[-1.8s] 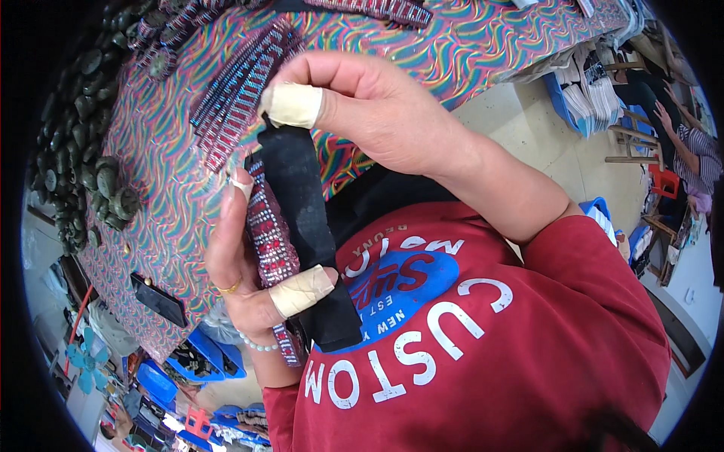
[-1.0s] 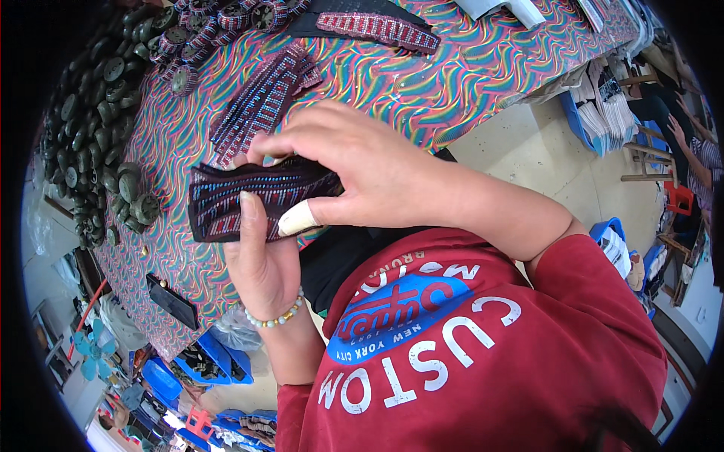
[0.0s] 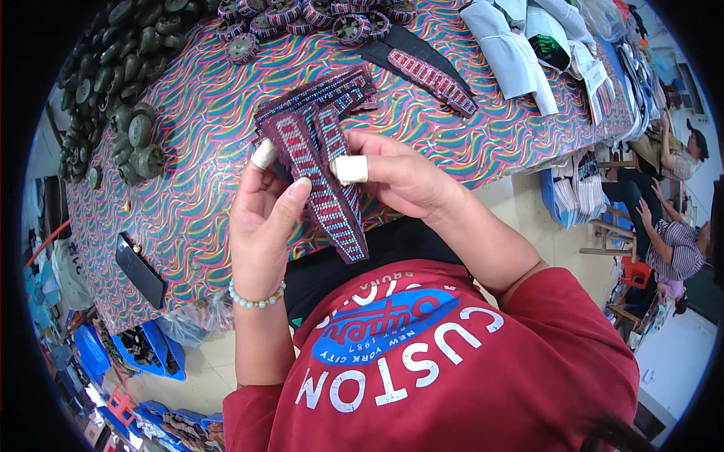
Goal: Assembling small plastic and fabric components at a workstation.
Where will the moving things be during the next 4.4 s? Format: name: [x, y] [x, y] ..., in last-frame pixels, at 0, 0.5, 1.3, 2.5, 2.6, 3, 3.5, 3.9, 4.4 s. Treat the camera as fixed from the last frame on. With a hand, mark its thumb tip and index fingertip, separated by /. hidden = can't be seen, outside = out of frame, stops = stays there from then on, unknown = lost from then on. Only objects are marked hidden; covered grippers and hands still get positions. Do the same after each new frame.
maroon rhinestone fabric strip: [311, 181] [325, 189] [213, 236] [271, 213] [256, 212] [262, 211] [404, 245] [401, 221] [326, 172]
maroon rhinestone fabric strips: [336, 147] [360, 143] [309, 149] stops
black-backed rhinestone fabric strips: hidden hidden [234, 246] [382, 153] [490, 135] [355, 121] stops
left hand: [296, 180]/[282, 135] [300, 173]/[289, 158] [165, 248]/[170, 223] [234, 197]/[246, 176] [213, 214]/[224, 187] [221, 226]/[227, 186] [339, 236]/[333, 186] [326, 216]/[319, 208] [260, 176]/[248, 160]
right hand: [337, 159]/[312, 145] [348, 162]/[332, 144] [295, 142]/[265, 120] [433, 105]/[393, 76] [523, 83]/[480, 41] [292, 213]/[263, 171] [342, 216]/[334, 239] [364, 173]/[322, 215] [411, 120]/[399, 106]

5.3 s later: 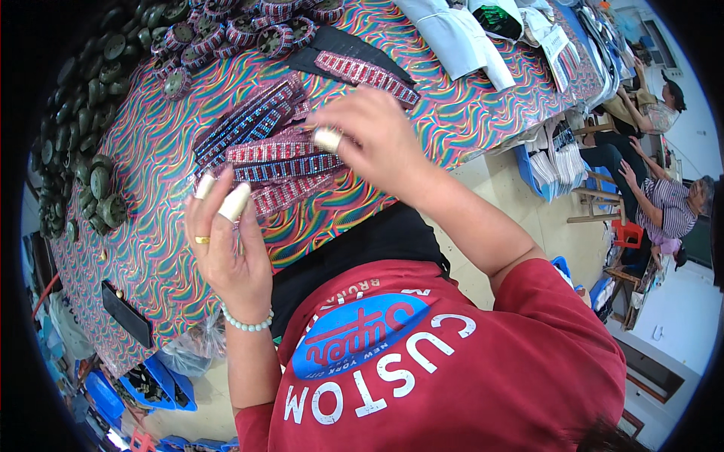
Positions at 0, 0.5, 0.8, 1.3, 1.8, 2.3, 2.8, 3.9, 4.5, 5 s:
maroon rhinestone fabric strip: [368, 76] [357, 79] [399, 100] [361, 99] [377, 106] [392, 112] [398, 109] [516, 134] [494, 198] [469, 216]
black-backed fabric strips: [353, 52] [343, 53] [375, 72] [353, 71] [355, 71] [350, 79] [351, 73] [415, 91] [446, 101] [446, 101]
black-backed rhinestone fabric strips: [283, 160] [310, 155] stops
left hand: [247, 205]/[243, 188] [330, 170]/[334, 147] [367, 133]/[377, 116] [339, 93]/[350, 71] [340, 98]/[348, 77] [337, 99]/[349, 73] [337, 96]/[344, 69] [311, 88]/[326, 59] [325, 47]/[322, 39] [461, 215]/[470, 204]
right hand: [328, 147]/[316, 127] [367, 98]/[373, 65] [415, 114]/[410, 80] [371, 104]/[361, 91] [374, 99]/[368, 94] [366, 100]/[366, 91] [368, 100]/[362, 93] [535, 165]/[536, 160] [513, 183]/[513, 175] [514, 179]/[507, 167]

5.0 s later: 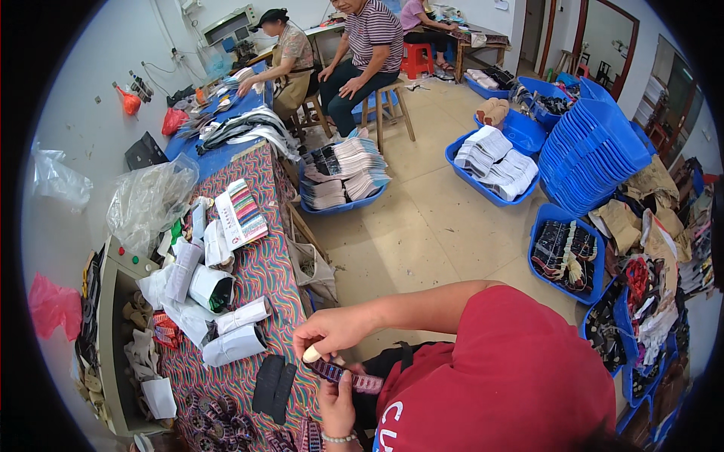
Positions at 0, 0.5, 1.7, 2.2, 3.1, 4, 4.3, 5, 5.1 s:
maroon rhinestone fabric strip: [344, 376] [308, 392] [265, 384] [275, 387] [269, 384] [268, 414] [276, 397] [281, 428] [280, 440]
black-backed fabric strips: [274, 388] [274, 388] [275, 392] [283, 394] [283, 394] [283, 394] [283, 408] [289, 441] [289, 451]
left hand: [347, 374]/[343, 361] [323, 418]/[326, 408] [271, 398]/[248, 386] [273, 397]/[254, 386] [265, 397]/[257, 395] outside outside [294, 443]/[287, 430] outside/[287, 442]
right hand: [311, 360]/[307, 359] [295, 361]/[289, 362] [275, 371]/[258, 368] [275, 384]/[264, 363] [278, 377]/[271, 372] [296, 433]/[283, 438] [286, 392]/[275, 384] [306, 420]/[282, 412] [300, 430]/[277, 424]

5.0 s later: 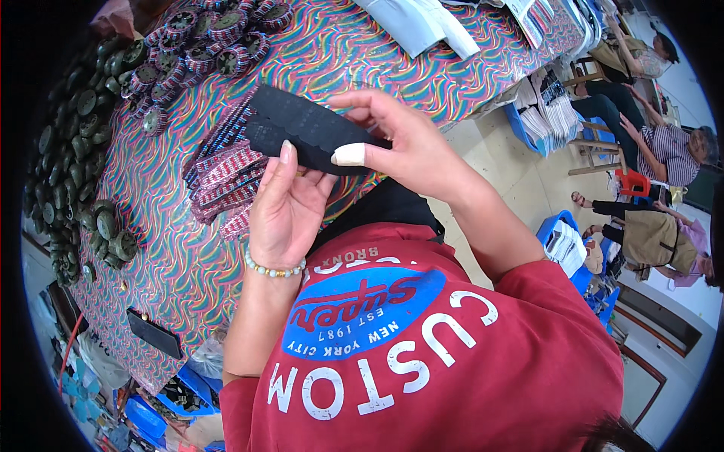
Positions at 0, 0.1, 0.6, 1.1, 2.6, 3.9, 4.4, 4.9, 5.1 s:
maroon rhinestone fabric strip: [315, 119] [292, 126] [229, 52] [236, 98] [198, 183] outside outside [159, 112] [193, 119]
black-backed fabric strips: [305, 147] [287, 159] [115, 255] hidden hidden hidden hidden hidden hidden
olive green plastic wheel: hidden hidden hidden hidden hidden [127, 227] [170, 241] [207, 182] [206, 181]
olive green plastic wheel: hidden hidden hidden hidden hidden [115, 213] [148, 211] [138, 226] [138, 226]
left hand: [281, 148]/[305, 127] [263, 159]/[281, 137] [152, 253]/[140, 221] [257, 236]/[257, 201] [213, 243]/[211, 210] [140, 229]/[128, 223] [158, 236]/[155, 220] [177, 199]/[181, 163] [208, 198]/[214, 163]
right hand: [345, 154]/[336, 107] [330, 154]/[316, 108] [229, 25]/[217, 13] [263, 77]/[239, 68] [227, 260]/[222, 268] outside outside [152, 135]/[149, 123] [174, 138]/[166, 117]

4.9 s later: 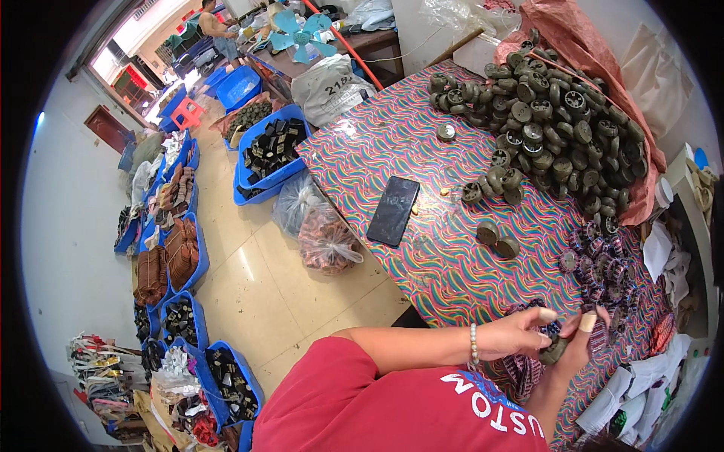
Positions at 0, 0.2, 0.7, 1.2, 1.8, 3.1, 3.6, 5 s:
maroon rhinestone fabric strip: [597, 330] [588, 353] [556, 369] [558, 370] [548, 369] [542, 370] [562, 351] [535, 345]
olive green plastic wheel: [552, 350] [552, 348] [527, 334] [523, 348] [523, 333] [521, 332] [528, 339] [538, 329]
left hand: [551, 333]/[560, 321] [549, 356]/[556, 347] [520, 342]/[533, 317] [515, 381]/[537, 325] [513, 347]/[531, 311] [513, 350]/[529, 311] [521, 358]/[536, 315] [529, 351]/[539, 300]
right hand: [586, 318]/[590, 308] [580, 333]/[590, 323] [538, 355]/[539, 346] [547, 345]/[554, 335] [530, 357]/[529, 349] [522, 357]/[526, 350] [550, 352]/[552, 339] [547, 347]/[552, 337]

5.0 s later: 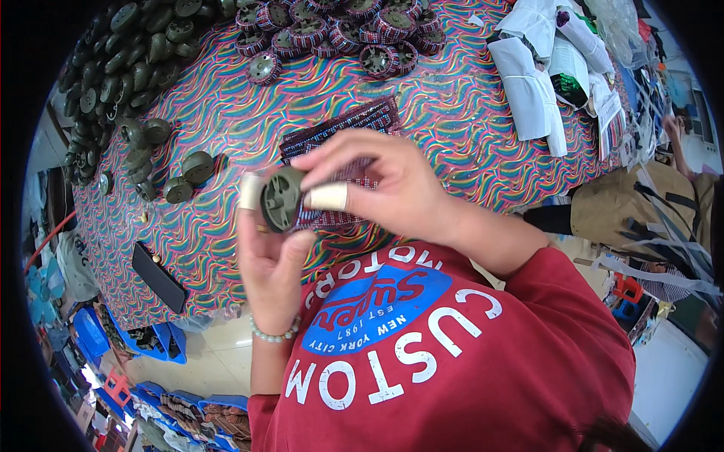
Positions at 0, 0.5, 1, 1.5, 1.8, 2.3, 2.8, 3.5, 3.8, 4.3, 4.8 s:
maroon rhinestone fabric strip: [311, 212] [315, 202] [318, 214] [308, 217] [316, 225] [352, 222] [329, 185] [308, 213] [296, 242] [272, 200] [269, 207]
olive green plastic wheel: [284, 200] [291, 218] [295, 228] [302, 236] [313, 243] [313, 202] [303, 192] [285, 207] [288, 218] [295, 204] [288, 201]
left hand: [315, 226]/[255, 169] [332, 241]/[288, 177] [338, 247]/[292, 176] [339, 253]/[275, 155] [340, 259]/[290, 156] [342, 217]/[267, 141] [254, 190]/[265, 142] [231, 195]/[302, 170] [229, 197]/[303, 179] [256, 223]/[273, 169] [234, 193]/[290, 164]
right hand: [321, 197]/[307, 181] [316, 196]/[302, 186] [319, 196]/[306, 189] [315, 200]/[306, 197] [327, 211]/[316, 207] [348, 227]/[291, 167] [322, 207]/[279, 145] [301, 249]/[263, 171] [314, 231]/[271, 181] [301, 136]/[264, 164] [303, 198]/[266, 172]

